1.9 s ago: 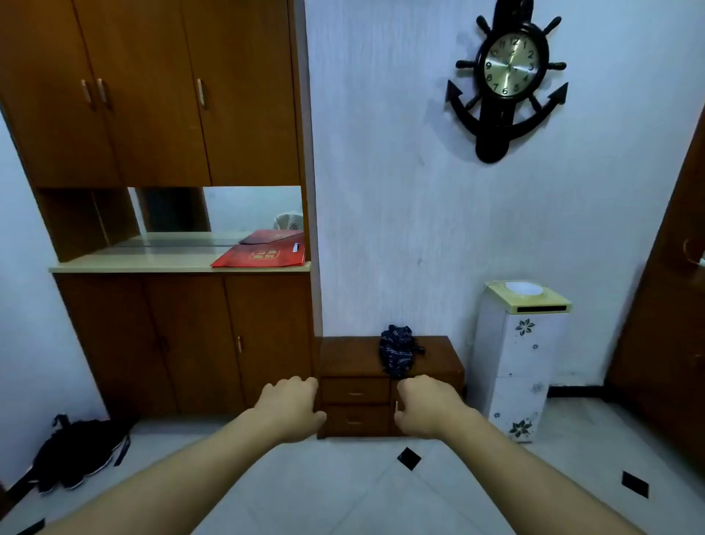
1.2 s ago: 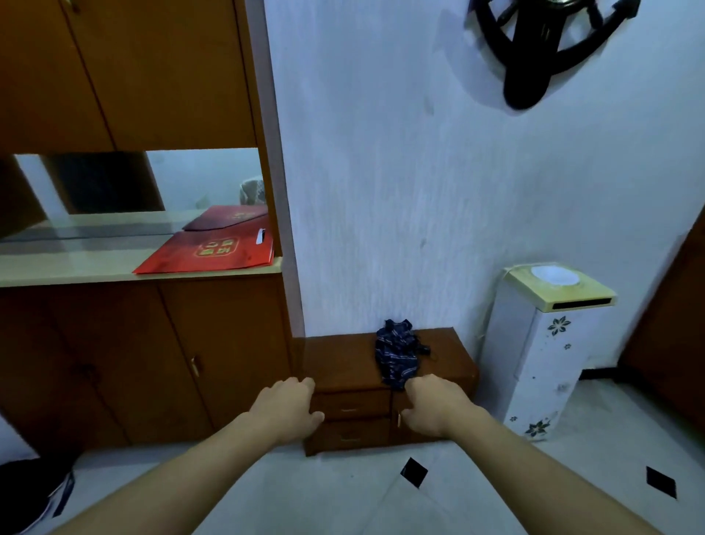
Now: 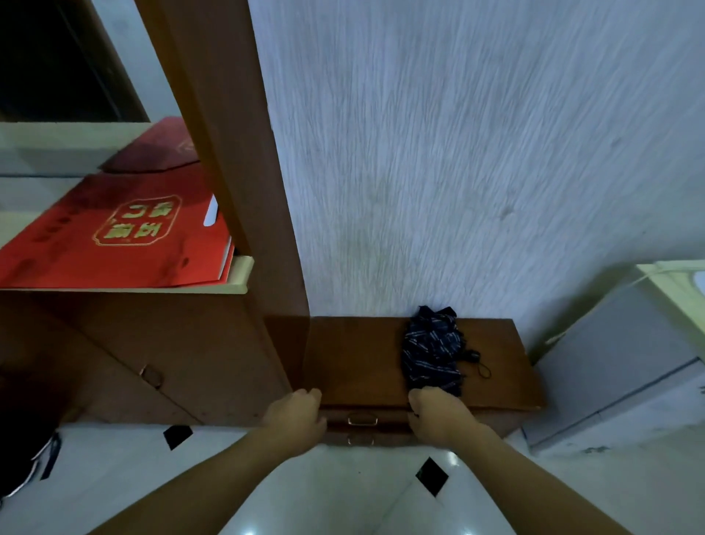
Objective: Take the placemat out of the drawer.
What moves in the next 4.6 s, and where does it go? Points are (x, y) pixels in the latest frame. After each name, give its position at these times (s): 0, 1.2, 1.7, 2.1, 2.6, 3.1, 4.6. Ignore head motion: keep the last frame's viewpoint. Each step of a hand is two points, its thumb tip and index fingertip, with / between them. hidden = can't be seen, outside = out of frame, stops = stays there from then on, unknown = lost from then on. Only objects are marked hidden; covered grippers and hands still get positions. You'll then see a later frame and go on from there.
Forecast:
wooden drawer with white interior: (362, 419) (362, 419) (361, 414) (362, 439) (363, 450) stops
left hand: (326, 413)/(316, 409) (354, 430)/(353, 417) (357, 434)/(358, 424) (354, 507)/(355, 483) (356, 534)/(357, 521) (342, 474)/(330, 466) (333, 455)/(323, 468)
right hand: (413, 413)/(421, 416) (374, 436)/(372, 422) (370, 443)/(368, 424) (372, 507)/(370, 478) (366, 515)/(368, 517) (386, 468)/(395, 466) (394, 448)/(404, 445)

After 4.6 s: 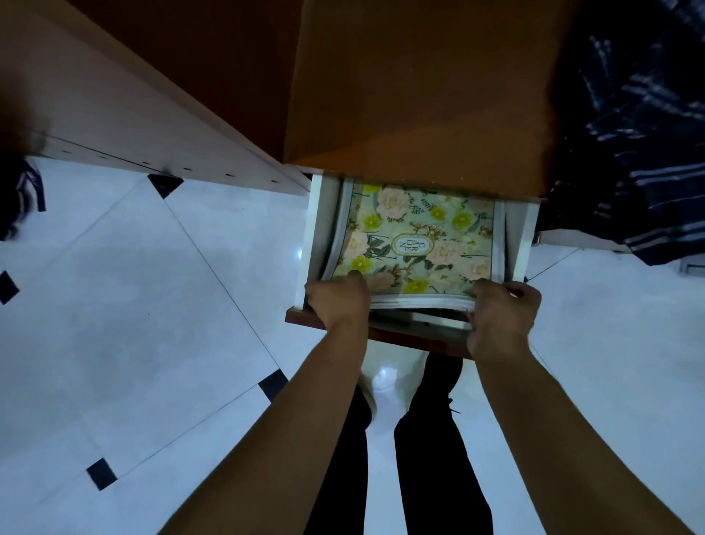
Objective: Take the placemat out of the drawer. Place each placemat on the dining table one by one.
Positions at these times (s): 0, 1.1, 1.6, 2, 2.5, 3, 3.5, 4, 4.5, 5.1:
green placemat with pink and yellow flowers: (413, 245) (418, 271) (418, 303) (441, 446) hidden hidden hidden hidden hidden hidden
left hand: (352, 274)/(334, 286) (355, 287)/(347, 290) (330, 318)/(321, 331) (165, 484)/(161, 461) unknown
right hand: (478, 283)/(502, 279) (476, 294)/(474, 295) (518, 334)/(517, 354) outside unknown

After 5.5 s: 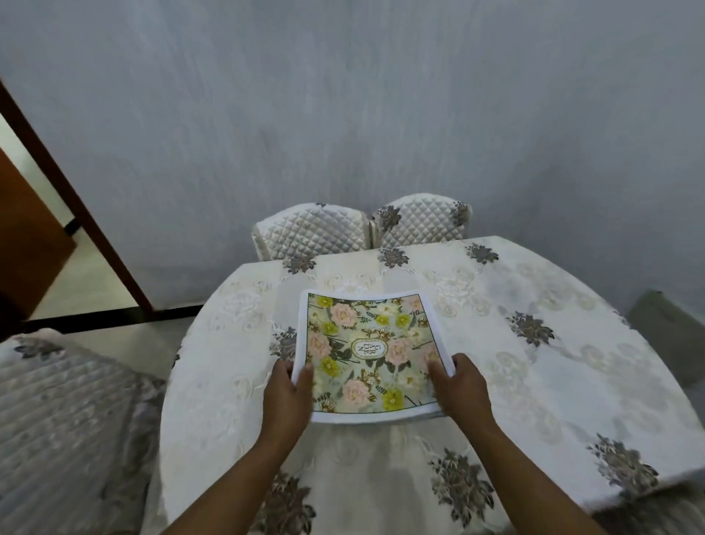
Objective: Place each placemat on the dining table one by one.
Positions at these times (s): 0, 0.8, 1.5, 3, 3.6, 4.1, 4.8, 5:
green placemat with pink and yellow flowers: (369, 351) (358, 348) (358, 352) (475, 410) (641, 463) (617, 423) (581, 396) (565, 401)
left hand: (308, 365)/(302, 375) (311, 358)/(310, 367) (311, 375)/(311, 380) (404, 377)/(406, 391) (572, 465)/(570, 483) (557, 432)/(568, 450) (558, 413)/(558, 427) (542, 421)/(543, 432)
right hand: (434, 362)/(446, 378) (403, 348)/(412, 357) (406, 364)/(412, 369) (559, 425)/(558, 436) outside outside (647, 377)/(650, 379) (625, 380)/(627, 382)

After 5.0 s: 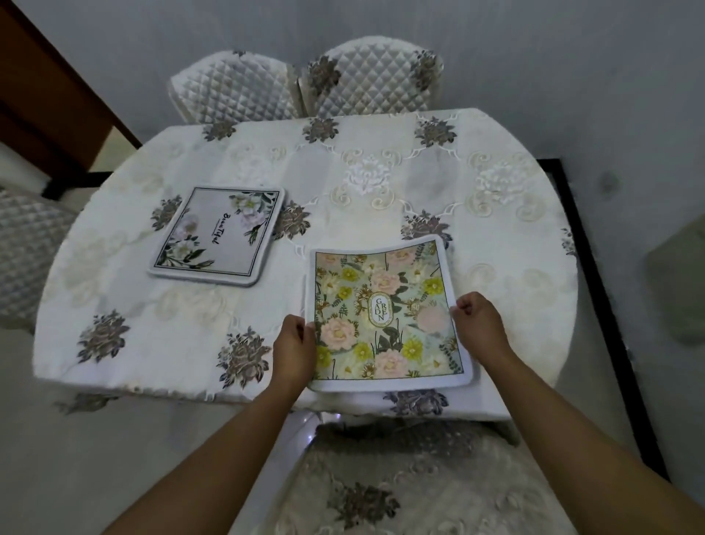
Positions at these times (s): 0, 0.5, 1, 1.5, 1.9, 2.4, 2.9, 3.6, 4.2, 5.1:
left hand: (307, 322)/(306, 332) (320, 336)/(313, 335) (358, 368)/(353, 341) (340, 365)/(334, 337) (364, 333)/(359, 305) (365, 268)/(361, 249) (346, 302)/(328, 277) (312, 344)/(311, 321) (213, 418)/(210, 389) (17, 407)/(23, 381)
right hand: (454, 305)/(456, 308) (451, 337)/(460, 327) (368, 370)/(374, 341) (431, 365)/(439, 336) (366, 327)/(370, 301) (370, 270)/(374, 249) (425, 282)/(441, 262) (409, 332)/(414, 336) (314, 390)/(323, 382) (109, 387)/(130, 378)

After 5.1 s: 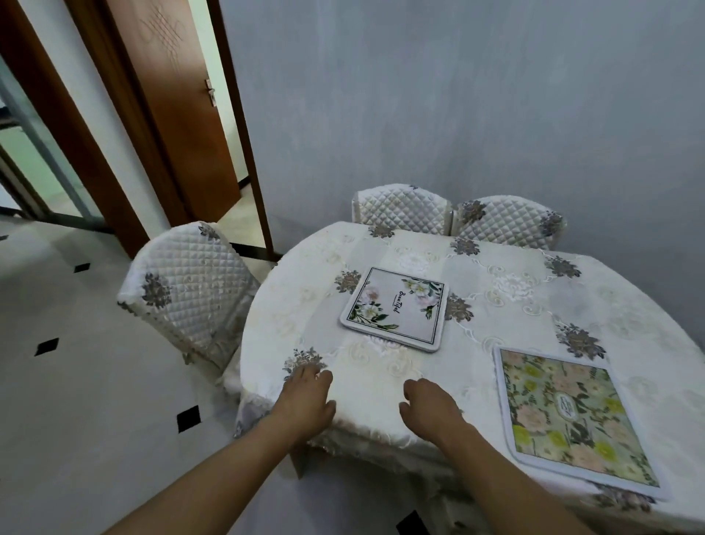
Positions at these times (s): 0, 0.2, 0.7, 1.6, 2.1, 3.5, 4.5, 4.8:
white placemat with corner flowers and script lettering: (398, 306) (398, 306) (398, 306) (397, 307) (396, 308) (423, 392) outside outside
left hand: (332, 399)/(327, 380) (329, 376)/(325, 363) (357, 319)/(359, 311) (387, 277)/(386, 270) (382, 266)/(382, 265) (388, 333)/(369, 334) outside outside
right hand: (402, 400)/(408, 398) (398, 387)/(404, 389) (400, 344)/(403, 347) (395, 331)/(395, 334) (404, 327)/(406, 332) (493, 430)/(486, 449) outside unknown

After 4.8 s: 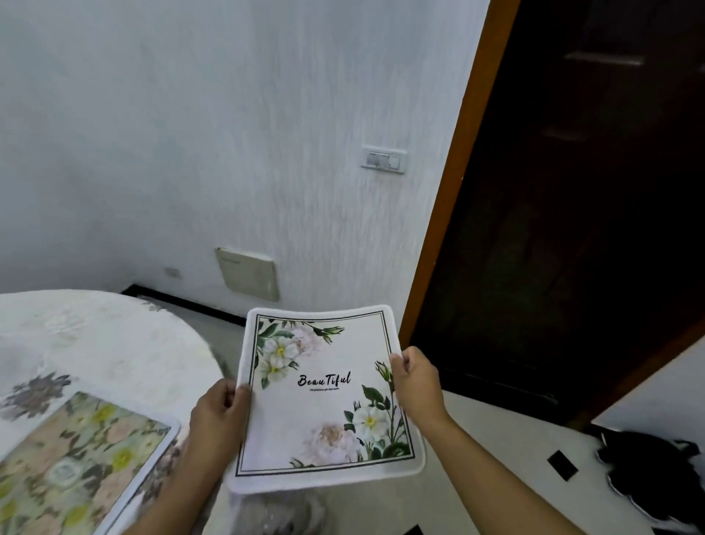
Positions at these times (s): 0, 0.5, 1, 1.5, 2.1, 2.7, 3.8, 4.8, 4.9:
white placemat with corner flowers and script lettering: (324, 389) (314, 293) (254, 264) (188, 231) (91, 214) outside outside outside outside
left hand: (243, 386)/(245, 406) (256, 303)/(258, 316) (206, 286)/(213, 296) (142, 254)/(149, 260) (61, 237)/(73, 236) outside outside outside outside
right hand: (396, 353)/(401, 372) (356, 266)/(360, 278) (277, 234)/(286, 240) (210, 203)/(218, 208) (96, 192)/(106, 195) outside/(2, 184) outside outside outside

